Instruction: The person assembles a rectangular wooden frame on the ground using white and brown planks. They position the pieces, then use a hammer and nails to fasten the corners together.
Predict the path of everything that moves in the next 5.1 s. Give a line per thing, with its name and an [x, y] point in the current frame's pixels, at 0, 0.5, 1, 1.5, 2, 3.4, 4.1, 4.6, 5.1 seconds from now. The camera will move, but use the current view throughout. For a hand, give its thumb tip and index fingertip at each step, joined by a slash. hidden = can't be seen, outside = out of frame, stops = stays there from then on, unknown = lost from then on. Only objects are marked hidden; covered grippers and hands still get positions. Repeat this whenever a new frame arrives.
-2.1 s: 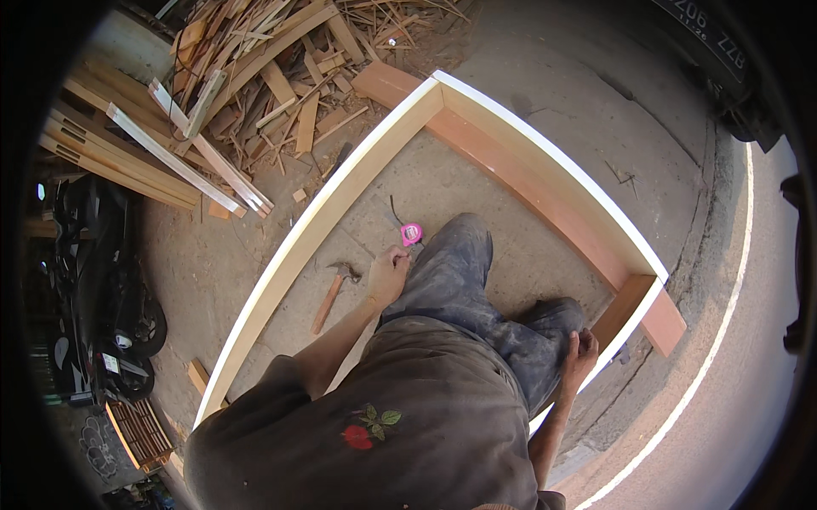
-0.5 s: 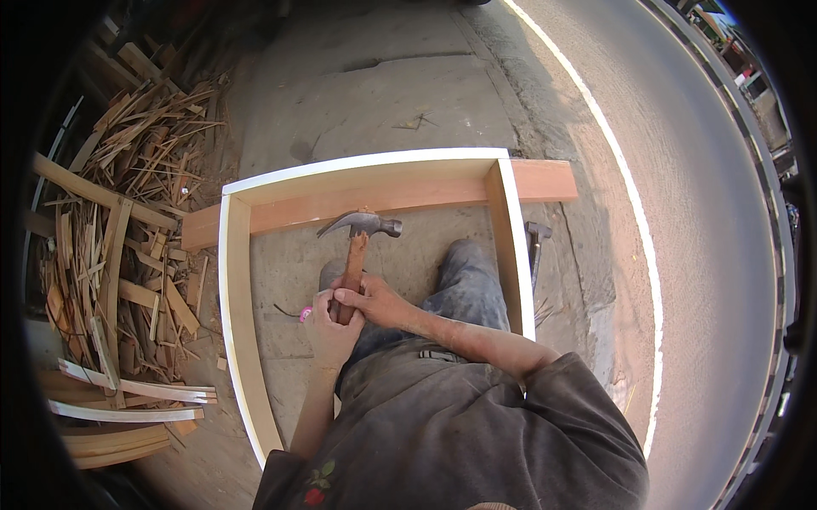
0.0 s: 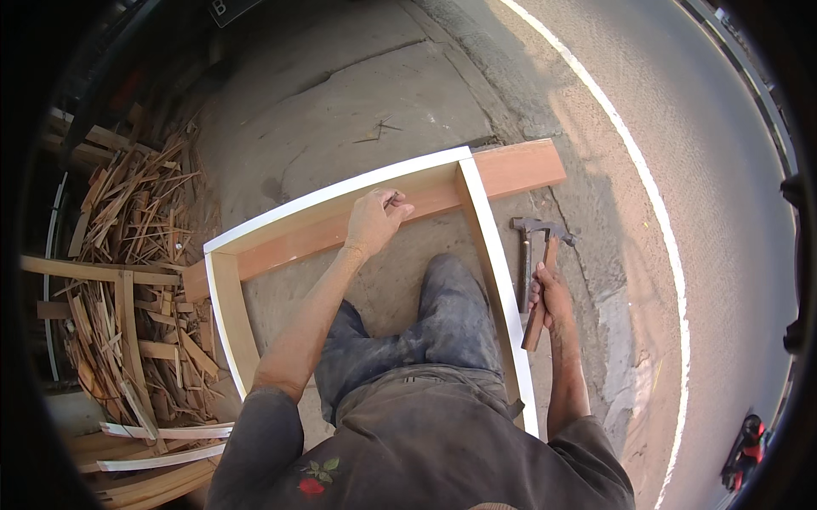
claw hammer with wooden handle: [546, 270] [550, 327] [556, 326] [553, 308] [542, 295] [542, 295] [542, 295] [544, 302] [560, 312]
reddish-brown plank: [408, 204] [408, 204] [408, 204] [408, 204] [408, 204] [399, 216] [399, 216] [378, 215] [378, 215]
long white-edged plank: [507, 300] [507, 300] [507, 300] [507, 300] [501, 277] [502, 300] stops
left hand: [409, 207]/[397, 200] [461, 169]/[441, 158] [456, 164]/[437, 154] [464, 164]/[442, 160] [458, 167]/[440, 160] [346, 232]/[353, 244] [347, 228]/[353, 242] [362, 261]/[371, 277] [358, 272]/[363, 282]
right hand: [539, 263]/[537, 278] [541, 328]/[540, 336] [544, 340]/[548, 346] [546, 318]/[557, 321] [492, 300]/[513, 287] [544, 171]/[542, 183] [543, 169]/[540, 174] [560, 282]/[570, 294] [546, 331]/[551, 334]

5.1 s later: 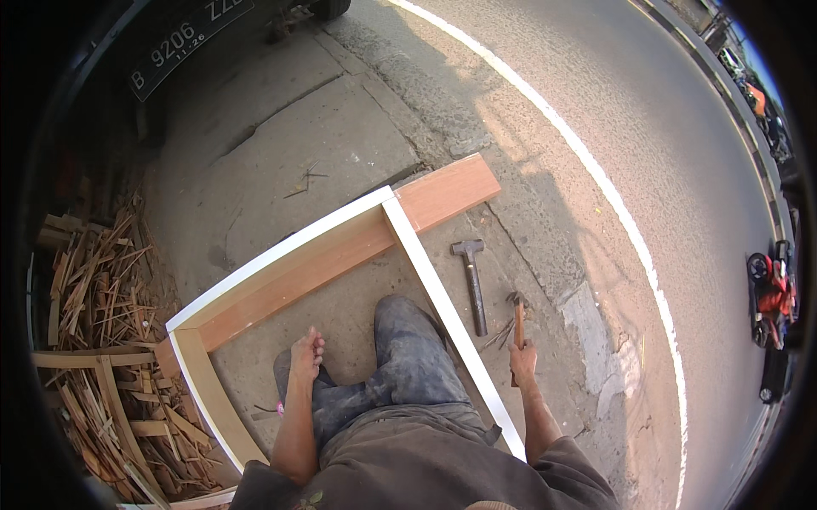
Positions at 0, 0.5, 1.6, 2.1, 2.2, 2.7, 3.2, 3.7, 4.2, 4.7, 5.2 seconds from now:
claw hammer with wooden handle: [518, 329] [475, 370] [445, 484] hidden hidden hidden [766, 117] hidden outside [533, 97] [447, 96]
long steel nail: hidden hidden hidden hidden hidden hidden hidden [214, 157] [273, 174] [310, 143] hidden
left hand: [312, 328]/[318, 336] [300, 403]/[291, 412] outside outside outside unknown
right hand: [512, 346]/[518, 347] [455, 376]/[468, 373] [472, 483]/[494, 470] outside/[675, 488] outside/[684, 464] [774, 290]/[764, 288] [781, 240]/[770, 244] [769, 177]/[775, 195] [548, 101]/[570, 118] [528, 182]/[544, 192] [486, 166]/[505, 186]

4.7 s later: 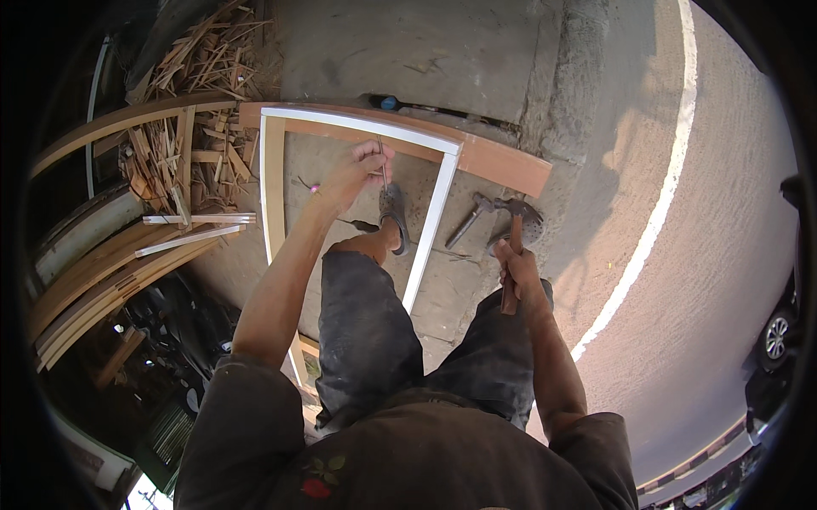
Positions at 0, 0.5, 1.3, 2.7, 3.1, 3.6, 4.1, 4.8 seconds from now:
claw hammer with wooden handle: [514, 245] [509, 210] [486, 198] [475, 189] [476, 192] [492, 168] [490, 154] [492, 109]
short white-edged plank: [361, 125] [369, 128] [377, 110] [382, 114] [379, 126] stops
long steel nail: [384, 170] hidden hidden hidden hidden [433, 105] [456, 128] [459, 128]
left hand: [383, 161]/[390, 158] [409, 147]/[410, 126] [414, 125]/[419, 108] [413, 125]/[414, 111] [410, 138]/[411, 125] [436, 111]/[444, 114] [465, 127]/[467, 129] [470, 130]/[472, 135]
right hand: [500, 246]/[506, 256] [499, 212]/[500, 227] [475, 202]/[475, 213] [466, 192]/[464, 203] [468, 193]/[464, 202] [480, 171]/[486, 183] [474, 159]/[484, 172] [497, 126]/[501, 108]

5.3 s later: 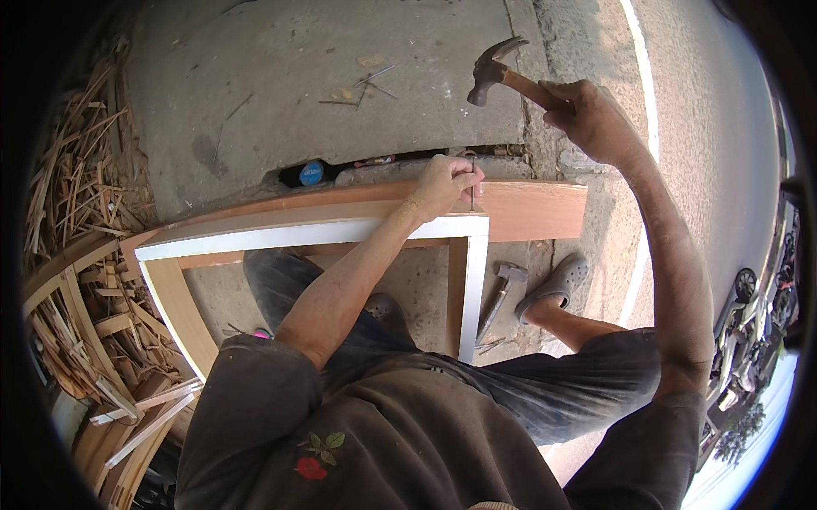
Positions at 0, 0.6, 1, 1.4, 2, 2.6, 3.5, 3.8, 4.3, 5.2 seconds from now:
claw hammer with wooden handle: [530, 89] [529, 120] [523, 105] [522, 141] [529, 184] [512, 232] [491, 218] [489, 216] [491, 238] [486, 183]
left hand: [480, 177]/[479, 184] [479, 181]/[479, 185] [478, 183]/[478, 186] [477, 189]/[473, 187] [426, 232]/[412, 203] [432, 233]/[419, 206] [419, 226]/[404, 196] [431, 233]/[406, 193] [451, 235]/[416, 206] [435, 223]/[411, 203]
right hand: [546, 115]/[545, 84] [550, 138]/[540, 107] [539, 143]/[537, 113] [534, 163]/[529, 142] [516, 189]/[524, 202] [484, 241]/[489, 237] [464, 237]/[470, 224] [461, 232]/[473, 225] [475, 250]/[488, 246] [513, 195]/[505, 186]

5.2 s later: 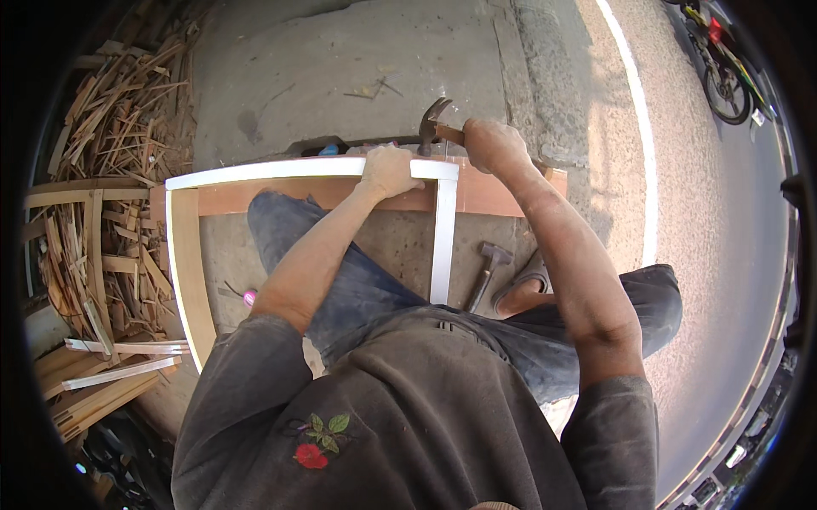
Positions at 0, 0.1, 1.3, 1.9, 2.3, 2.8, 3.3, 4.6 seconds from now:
claw hammer with wooden handle: [457, 135] [456, 138] [479, 210] [481, 221] [511, 145] [492, 95] [499, 68] [491, 99]
left hand: [421, 186]/[403, 168] [422, 186]/[404, 168] [428, 188]/[404, 156] [432, 190]/[400, 171] stops
right hand: [479, 143]/[475, 141] [477, 142]/[474, 140] [445, 194]/[442, 179] [473, 227]/[481, 229] [497, 154]/[502, 155] [510, 100]/[501, 90] [513, 90]/[505, 81] [510, 98]/[499, 92]

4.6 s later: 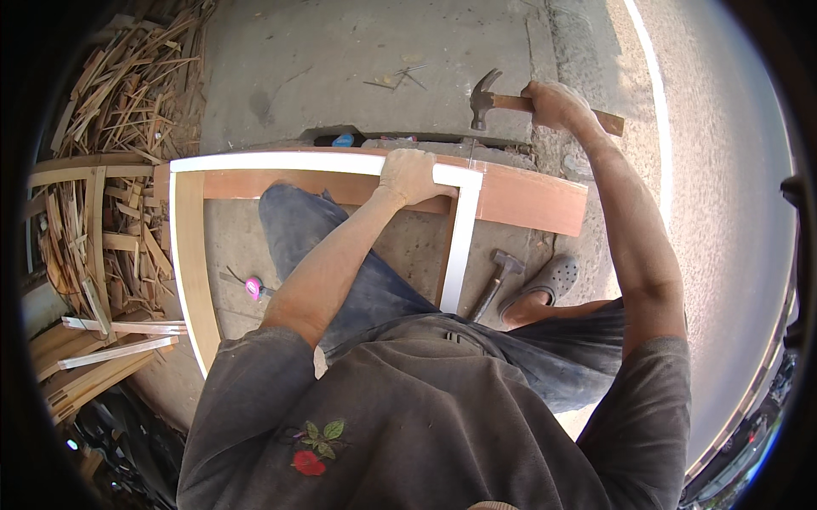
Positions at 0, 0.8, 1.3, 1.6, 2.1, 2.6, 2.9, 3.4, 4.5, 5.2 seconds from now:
claw hammer with wooden handle: [521, 105] [530, 91] [519, 116] [519, 117] [521, 116] [524, 76] [531, 102] [588, 131] [550, 219] [550, 219]
left hand: [456, 193]/[424, 173] [457, 196]/[425, 176] [456, 195]/[425, 174] [457, 196]/[424, 174] [456, 194]/[423, 174] [455, 196]/[423, 175] [458, 196]/[424, 173] [449, 197]/[424, 171] [437, 188]/[421, 165] [429, 185]/[415, 156]
right hand: [541, 107]/[529, 99] [543, 116]/[534, 106] [540, 118]/[528, 110] [538, 120]/[530, 113] [541, 120]/[531, 112] [541, 98]/[536, 88] [546, 118]/[540, 110] [596, 158]/[602, 147] [622, 356]/[609, 356] [468, 347]/[462, 351]

